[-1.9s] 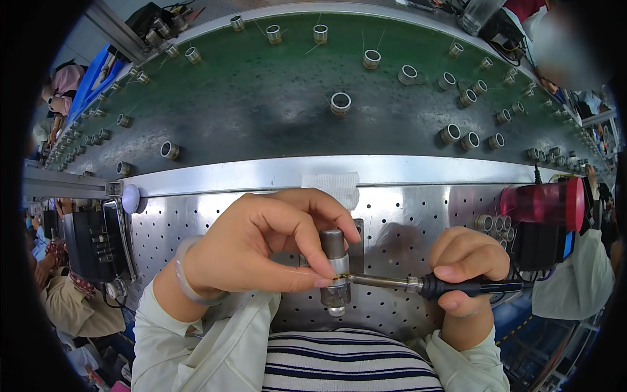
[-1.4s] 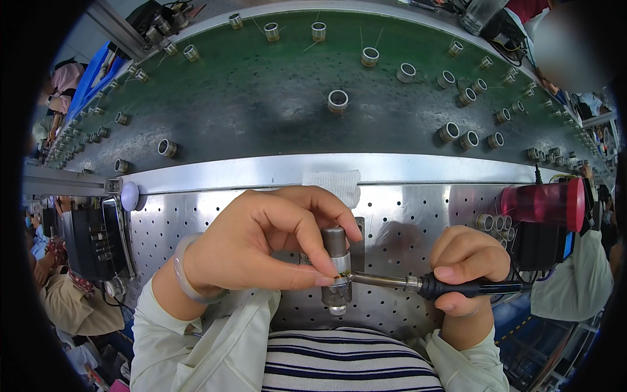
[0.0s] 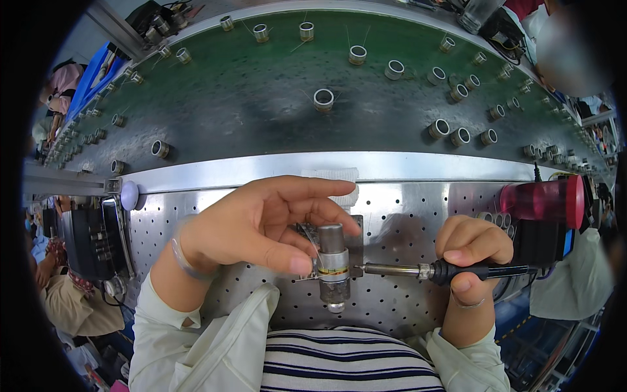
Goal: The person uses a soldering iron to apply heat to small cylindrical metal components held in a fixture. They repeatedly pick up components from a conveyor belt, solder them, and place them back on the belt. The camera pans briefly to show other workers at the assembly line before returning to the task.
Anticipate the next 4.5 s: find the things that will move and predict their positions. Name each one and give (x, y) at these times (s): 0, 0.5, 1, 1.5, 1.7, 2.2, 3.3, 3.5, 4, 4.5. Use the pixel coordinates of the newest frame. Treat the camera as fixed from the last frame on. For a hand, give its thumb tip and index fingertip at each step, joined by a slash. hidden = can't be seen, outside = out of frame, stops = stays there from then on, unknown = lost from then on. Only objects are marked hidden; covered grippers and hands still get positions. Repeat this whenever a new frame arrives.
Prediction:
soldering iron: (443, 271) (434, 272) (436, 274) (437, 274) (437, 274) (436, 277) (464, 265) (443, 272) stops
small metal cylinder with wire leads: (333, 267) (335, 265) (338, 265) (336, 265) (336, 264) (335, 264) (344, 242) (338, 258) (346, 258) (351, 257)
left hand: (319, 270)/(351, 188) (326, 277)/(349, 197) (326, 274)/(350, 197) (326, 274)/(352, 198) (326, 273)/(351, 198) (328, 273)/(354, 196) (338, 247)/(368, 178) (331, 266)/(364, 190) (339, 268)/(369, 191) (343, 270)/(370, 192)
right hand: (443, 285)/(452, 256) (430, 290)/(441, 259) (432, 289)/(442, 259) (432, 291)/(442, 260) (430, 290)/(440, 261) (430, 293)/(441, 263) (465, 276)/(470, 248) (439, 281)/(448, 254) (435, 290)/(447, 259) (433, 291)/(448, 263)

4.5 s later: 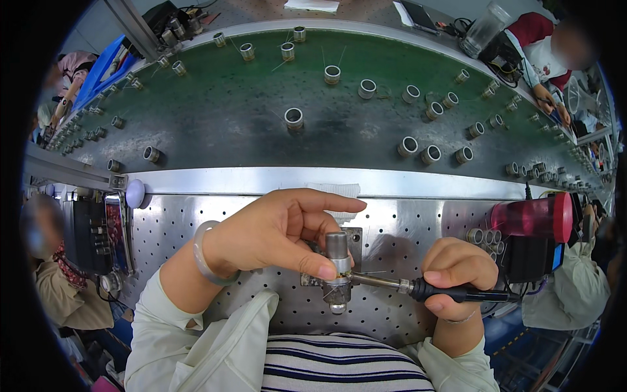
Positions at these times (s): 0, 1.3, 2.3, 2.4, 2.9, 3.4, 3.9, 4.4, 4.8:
soldering iron: (427, 290) (461, 260) (456, 250) (458, 255) (450, 251) (458, 253) (464, 264) (440, 281) (439, 283)
small metal cylinder with wire leads: (338, 269) (307, 170) (129, 116) stops
small metal cylinder with wire leads: (294, 119) (294, 119) (278, 128) (269, 146) (257, 148) stops
small metal cylinder with wire leads: (332, 74) (332, 74) (332, 74) (332, 74) (309, 68) (347, 233) (352, 255) (354, 264) (359, 262)
left hand: (330, 280)/(360, 209) (299, 177)/(312, 125) (282, 144)/(287, 120) (272, 161)/(278, 126) (312, 88)/(306, 82) (352, 233)/(341, 213) (325, 224)/(342, 201) (343, 271)/(361, 229) (346, 283)/(351, 259)
right hand: (415, 304)/(430, 278) (476, 264)/(473, 247) (462, 252)/(463, 237) (462, 257)/(465, 242) (453, 253)/(458, 240) (467, 257)/(464, 241) (483, 272)/(473, 250) (438, 291)/(446, 267) (434, 297)/(446, 270)

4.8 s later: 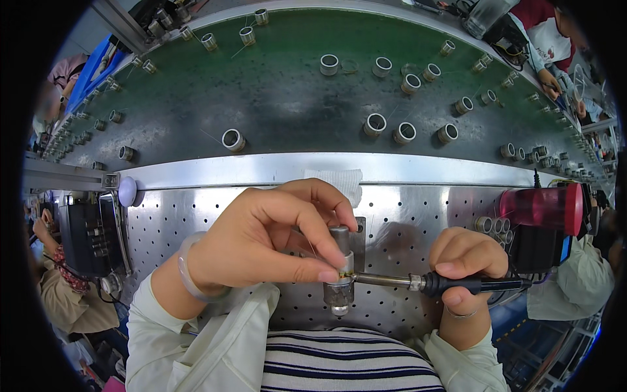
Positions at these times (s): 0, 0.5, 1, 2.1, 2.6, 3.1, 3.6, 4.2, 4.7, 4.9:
soldering iron: (437, 284) (439, 284) (442, 287) (457, 276) (460, 277) (461, 279) (466, 281) (470, 279) (474, 279) (479, 276)
small metal cylinder with wire leads: (340, 267) (345, 266) (348, 268) (363, 266) (368, 266) (374, 266) (378, 266) (385, 266) (392, 265) (393, 267)
left hand: (331, 285)/(335, 260) (334, 291)/(338, 271) (338, 264)/(370, 208) (352, 277)/(371, 196) (356, 276)/(375, 196) (361, 276)/(379, 196) (366, 276)/(384, 195) (373, 275)/(388, 196) (378, 276)/(392, 195) (380, 277)/(395, 197)
right hand: (431, 299)/(444, 270) (430, 303)/(446, 271) (430, 307)/(448, 277) (451, 294)/(464, 263) (455, 298)/(467, 264) (453, 300)/(469, 268) (457, 301)/(472, 269) (460, 299)/(477, 268) (465, 297)/(479, 267) (473, 296)/(487, 263)

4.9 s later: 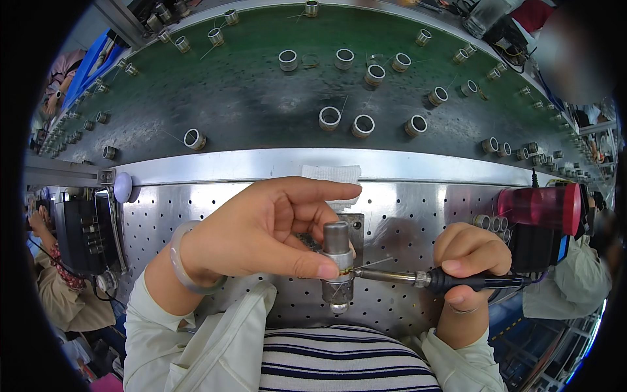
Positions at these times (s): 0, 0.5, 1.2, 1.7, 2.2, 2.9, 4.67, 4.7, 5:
soldering iron: (440, 280) (450, 272) (468, 239) (460, 229) (461, 243) (455, 234) (454, 234) (453, 234) (460, 256)
small metal cylinder with wire leads: (338, 266) (347, 264) (118, 110) stops
small metal cylinder with wire leads: (344, 59) (344, 59) (344, 59) (344, 59) (344, 59) (323, 59) (171, 90) stops
small metal cylinder with wire leads: (374, 74) (374, 74) (374, 74) (374, 74) (374, 74) (374, 74) (374, 74) (349, 62) (353, 169)
left hand: (327, 275)/(352, 193) (341, 276)/(363, 191) (131, 103)/(121, 95) (303, 75)/(307, 50) (172, 93)/(170, 88) (324, 73)/(324, 56) (329, 86)/(336, 44) (336, 86)/(339, 50) (321, 166)/(341, 147)
right hand: (434, 302)/(448, 267) (452, 288)/(460, 259) (477, 243)/(475, 224) (470, 230)/(470, 217) (475, 245)/(471, 229) (460, 234)/(463, 221) (455, 234)/(456, 223) (453, 233)/(454, 222) (461, 259)/(466, 243)

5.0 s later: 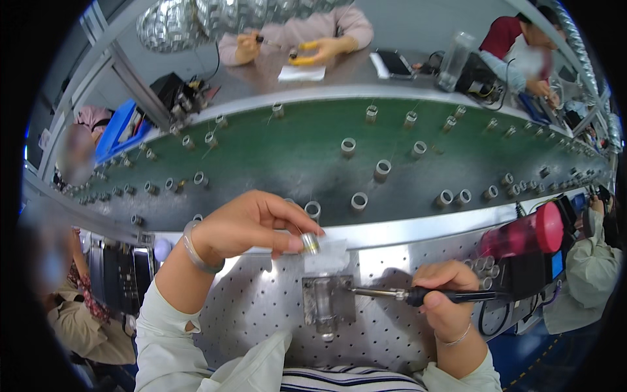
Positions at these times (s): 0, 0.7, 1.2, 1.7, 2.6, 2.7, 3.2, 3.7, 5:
soldering iron: (421, 296) (422, 296) (419, 305) (413, 309) (416, 314) (418, 312) (418, 313) (419, 313) (429, 306)
small metal cylinder with wire leads: (310, 243) (318, 283) (329, 300) (334, 300) (340, 300) (341, 300) (343, 299) (342, 296) (351, 298)
left hand: (307, 241)/(323, 226) (324, 292)/(347, 219) (327, 304)/(351, 259) (331, 312)/(337, 296) (336, 319)/(331, 307) (336, 319)/(331, 307) (339, 318)/(334, 308) (344, 302)/(362, 255) (349, 309)/(363, 251)
right hand: (423, 298)/(427, 285) (429, 299)/(431, 282) (427, 308)/(426, 291) (418, 314)/(420, 296) (415, 328)/(422, 302) (415, 328)/(421, 301) (414, 330)/(421, 303) (413, 333)/(422, 305) (429, 319)/(435, 294)

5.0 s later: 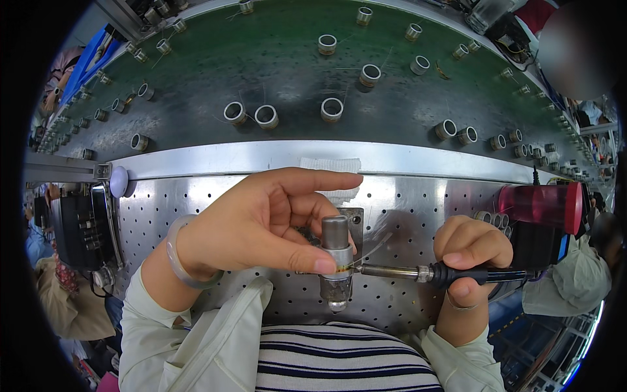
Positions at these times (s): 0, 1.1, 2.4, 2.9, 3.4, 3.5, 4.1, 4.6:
soldering iron: (441, 274) (444, 274) (477, 241) (471, 236) (476, 234) (476, 237) (471, 252) (455, 270)
small metal cylinder with wire leads: (336, 262) (348, 259) (300, 116) (162, 79) stops
small metal cylinder with wire leads: (266, 117) (266, 117) (266, 117) (266, 117) (312, 164) (341, 205) (356, 257) (363, 257)
left hand: (330, 271)/(353, 182) (340, 270)/(360, 183) (289, 133)/(298, 75) (194, 92)/(191, 60) (299, 177)/(299, 150) (330, 214)/(332, 189) (344, 256)/(375, 182) (355, 264)/(368, 237)
right hand: (438, 292)/(451, 260) (437, 297)/(452, 263) (492, 250)/(486, 227) (480, 239)/(478, 220) (491, 241)/(484, 222) (492, 244)/(483, 224) (487, 264)/(478, 236) (452, 283)/(462, 254)

